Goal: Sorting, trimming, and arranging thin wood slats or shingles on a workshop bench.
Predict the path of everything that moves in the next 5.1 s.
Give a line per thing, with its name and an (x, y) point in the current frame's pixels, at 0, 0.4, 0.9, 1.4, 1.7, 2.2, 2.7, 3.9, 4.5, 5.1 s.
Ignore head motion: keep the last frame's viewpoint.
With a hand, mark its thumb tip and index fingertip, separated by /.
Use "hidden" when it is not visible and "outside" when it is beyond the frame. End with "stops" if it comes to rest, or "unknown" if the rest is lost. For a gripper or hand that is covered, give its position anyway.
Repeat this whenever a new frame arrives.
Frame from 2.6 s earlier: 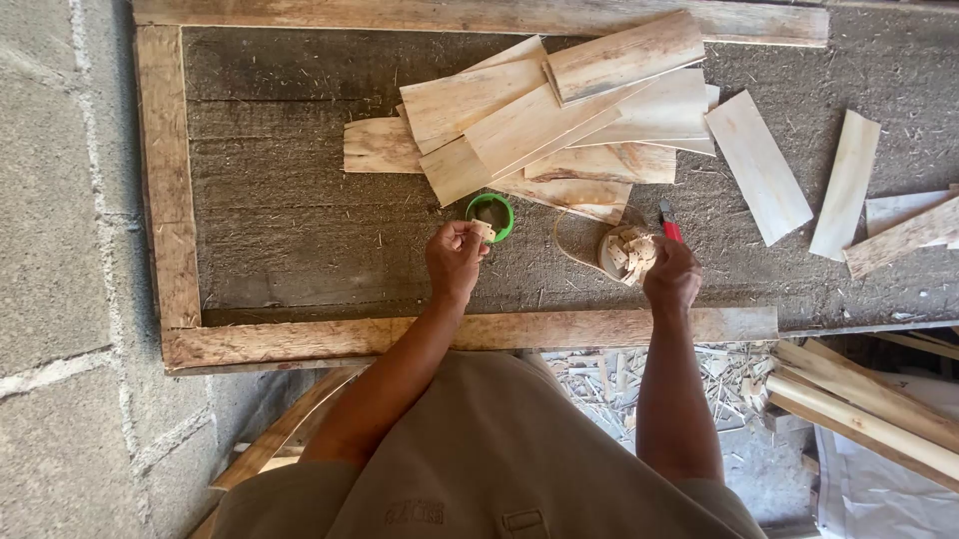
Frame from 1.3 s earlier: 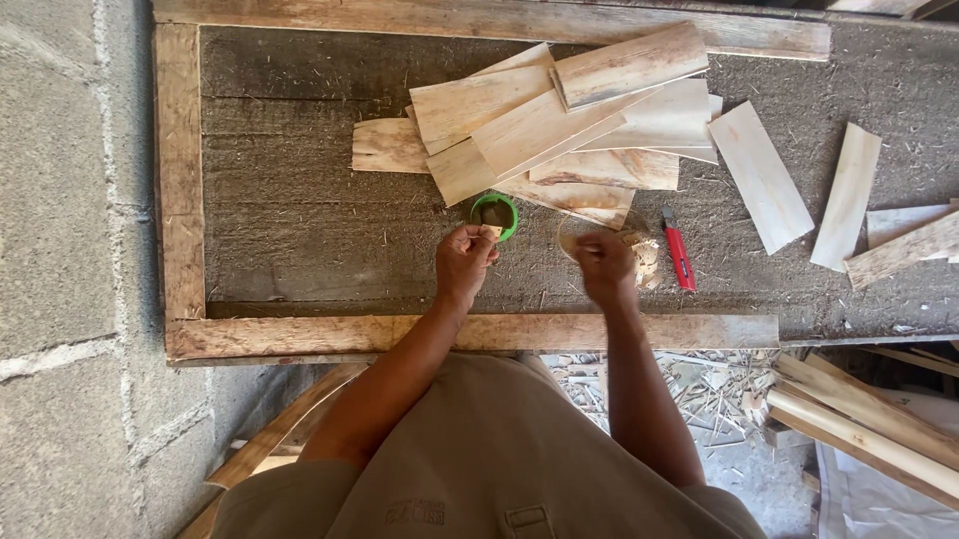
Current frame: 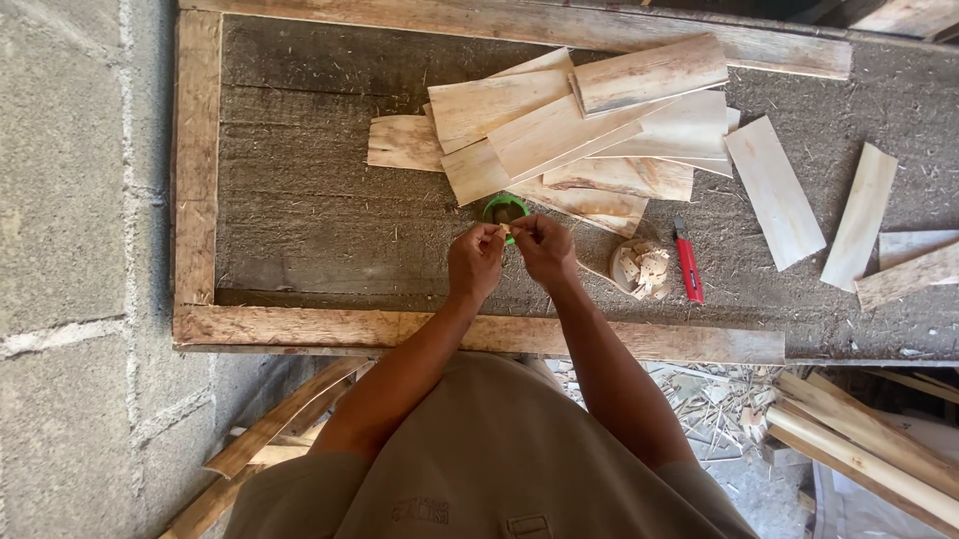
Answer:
small piece of brown paper tape: (503, 229) (499, 218) (497, 217) (501, 219) (504, 222) (501, 221) (495, 217) (330, 152) (290, 99) (192, 14)
left hand: (503, 230)/(500, 232) (488, 222)/(464, 213) (501, 214)/(453, 211) (492, 214)/(467, 196) (501, 222)/(481, 199) (492, 215)/(481, 198) (492, 209)/(478, 193) (322, 157)/(312, 154) (261, 128)/(237, 127) (257, 131)/(205, 131)
right hand: (514, 229)/(513, 228) (510, 222)/(521, 206) (507, 222)/(525, 203) (517, 220)/(530, 202) (519, 222)/(529, 202) (519, 223)/(528, 203) (529, 258)/(500, 215) (329, 146)/(338, 121) (290, 83)/(301, 65) (191, 5)/outside

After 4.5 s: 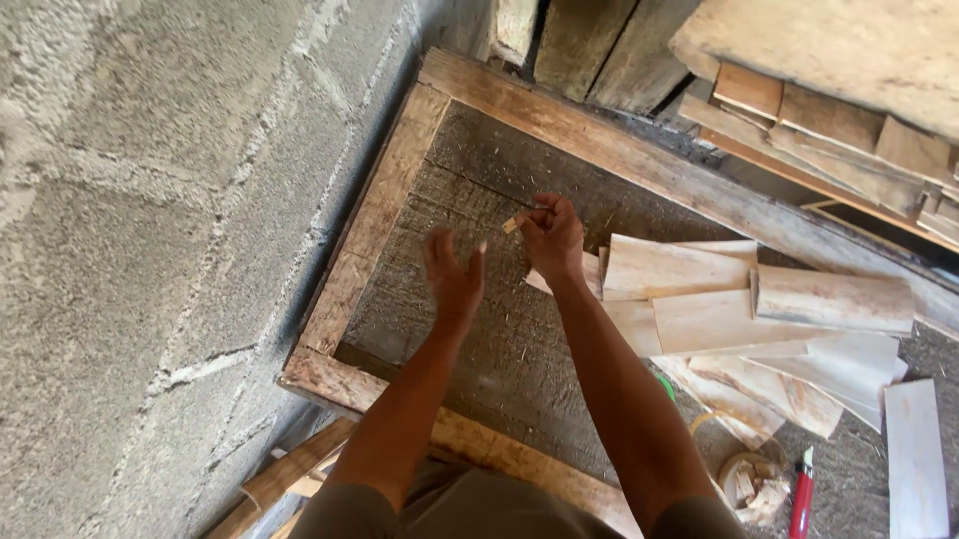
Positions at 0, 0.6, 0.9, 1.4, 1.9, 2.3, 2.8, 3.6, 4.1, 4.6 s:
small piece of brown paper tape: (512, 225) (452, 105) (430, 83) (437, 71) (433, 68) (433, 60) (432, 61) (433, 66) hidden hidden
left hand: (480, 245)/(453, 230) (460, 230)/(411, 207) stops
right hand: (523, 215)/(537, 199) (456, 98)/(467, 73) (431, 82)/(440, 54) (436, 80)/(441, 54) (428, 84)/(438, 42) (433, 69)/(446, 40) (421, 67)/(443, 39) (427, 75)/(443, 40) (416, 97)/(437, 44) (428, 149)/(445, 99)

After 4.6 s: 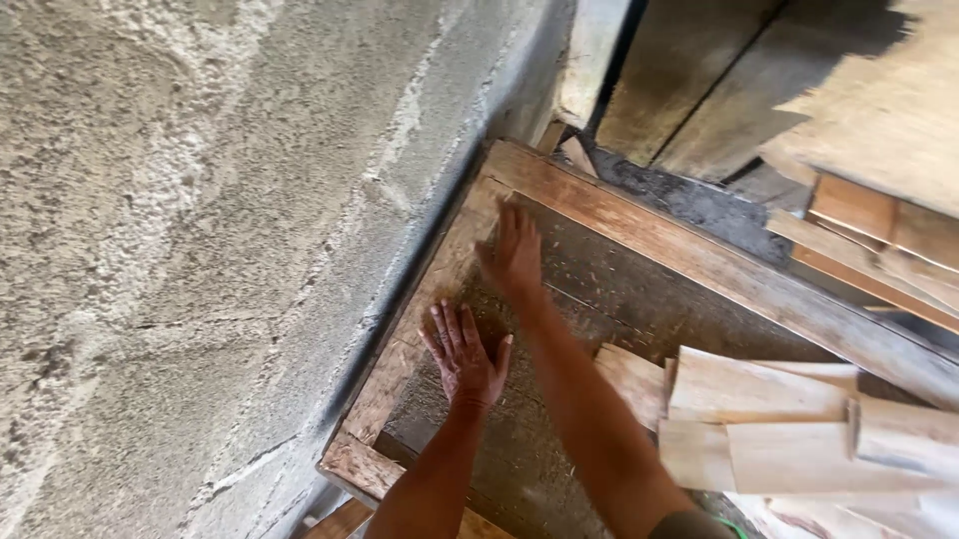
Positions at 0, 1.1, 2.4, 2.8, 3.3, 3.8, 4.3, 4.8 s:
wood slat with dark edge streak: (910, 437) (910, 437) (883, 457) (820, 454) (668, 419) (542, 322) (550, 295) (562, 272)
pile of thin wood slats: (787, 442) (787, 442) (787, 442) (787, 442) (787, 442) (785, 428) (788, 439) (806, 472)
left hand: (508, 335)/(458, 303) (583, 418)/(569, 393) (606, 492)/(563, 427) (603, 500)/(561, 427) (576, 429)/(574, 421) (458, 334)/(451, 321) (470, 292)/(469, 276) (481, 254)/(480, 236)
right hand: (479, 244)/(501, 196) (793, 515)/(863, 506) (812, 467)/(821, 393) (759, 444)/(760, 390) (603, 444)/(598, 401) (661, 418)/(708, 358) (640, 437)/(685, 352) (668, 436)/(721, 365)

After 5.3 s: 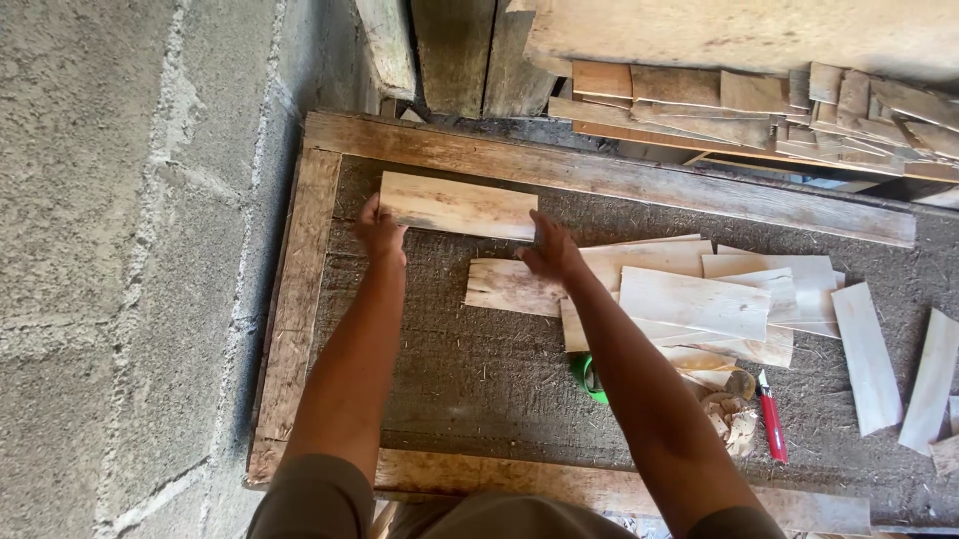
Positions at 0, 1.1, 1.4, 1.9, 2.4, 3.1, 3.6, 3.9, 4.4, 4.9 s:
wood slat with dark edge streak: (458, 207) (473, 197) (475, 194) (476, 193) (476, 192) (478, 201) stops
long pale wood slat: (637, 334) (637, 334) (637, 334) (637, 334) (637, 334) (637, 334) (637, 334) (660, 362) (684, 361) (706, 371)
left hand: (387, 204)/(385, 193) (407, 218)/(387, 190) (407, 220)/(393, 192) (406, 219)/(394, 191) (407, 220)/(394, 192) (426, 249)/(416, 237) (533, 345)/(525, 334) (556, 332)/(551, 324) (567, 331)/(558, 316) (555, 325)/(550, 312)
right hand: (519, 250)/(533, 209) (529, 228)/(549, 199) (534, 223)/(551, 198) (536, 221)/(553, 197) (536, 221)/(556, 196) (572, 289)/(589, 253) (637, 406)/(684, 362) (587, 431)/(643, 356) (608, 421)/(661, 367) (736, 401)/(791, 380)

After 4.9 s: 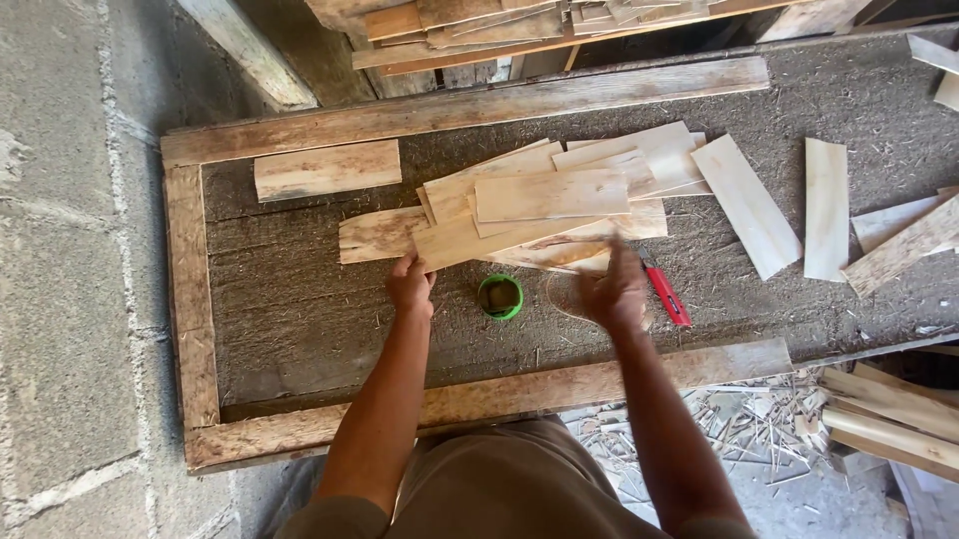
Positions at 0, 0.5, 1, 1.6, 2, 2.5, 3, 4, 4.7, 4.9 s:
long pale wood slat: (502, 237) (521, 230) (496, 261) (531, 254) stops
wide pale wood slat: (641, 154) (641, 154) (641, 154) (636, 162) (657, 154) (637, 113) (619, 100) (360, 298) (321, 275) (325, 263)
mottled knotty wood slat: (384, 235) (384, 235) (384, 235) (385, 243) (392, 238) (419, 225) (453, 215) stops
left hand: (422, 258)/(418, 249) (448, 261)/(440, 249) (390, 270)/(391, 258) (383, 266)/(351, 259) (397, 261)/(346, 242) (452, 262)/(411, 234) (457, 234)/(437, 221) (305, 299)/(304, 296) (272, 309)/(273, 306) (216, 320)/(218, 324)
right hand: (583, 266)/(619, 228) (691, 236)/(724, 208) (678, 176)/(661, 134) (581, 181)/(562, 151) (583, 147)/(576, 141) (661, 69)/(654, 71) (708, 110)/(733, 76) (376, 245)/(382, 210) (365, 285)/(368, 276) (369, 270)/(371, 261)

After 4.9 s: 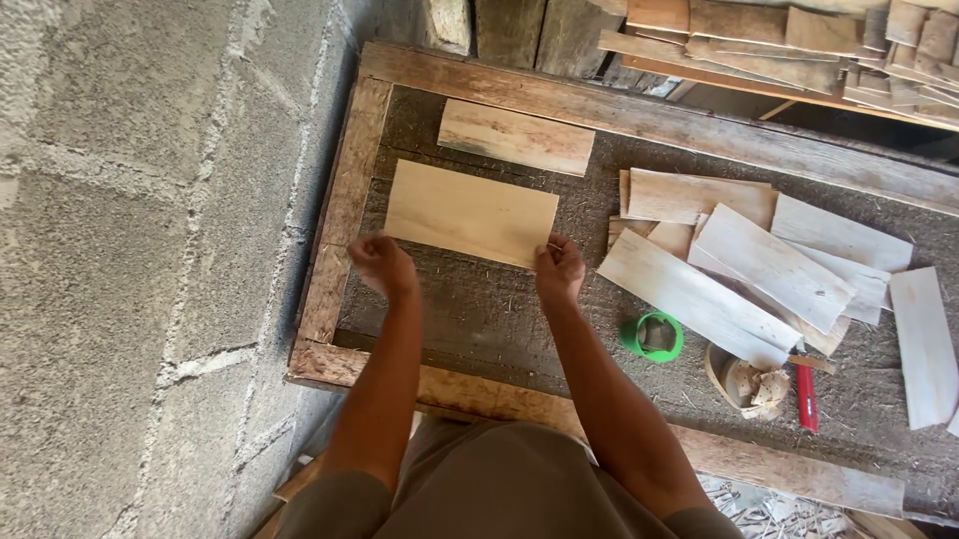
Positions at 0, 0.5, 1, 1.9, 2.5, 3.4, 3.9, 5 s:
wide pale wood slat: (470, 214) (461, 190) (454, 184) (451, 182) stops
left hand: (379, 236)/(378, 240) (384, 202)/(377, 178) (399, 209)/(382, 180) (405, 213)/(383, 177) (402, 213)/(382, 177) (400, 213)/(380, 174) (400, 211)/(380, 175) (417, 227)/(376, 199)
right hand: (539, 247)/(543, 238) (525, 220)/(529, 211) (519, 215)/(531, 201) (521, 216)/(522, 202) (518, 218)/(522, 202) (518, 217)/(524, 201) (518, 220)/(524, 200) (526, 217)/(549, 199)

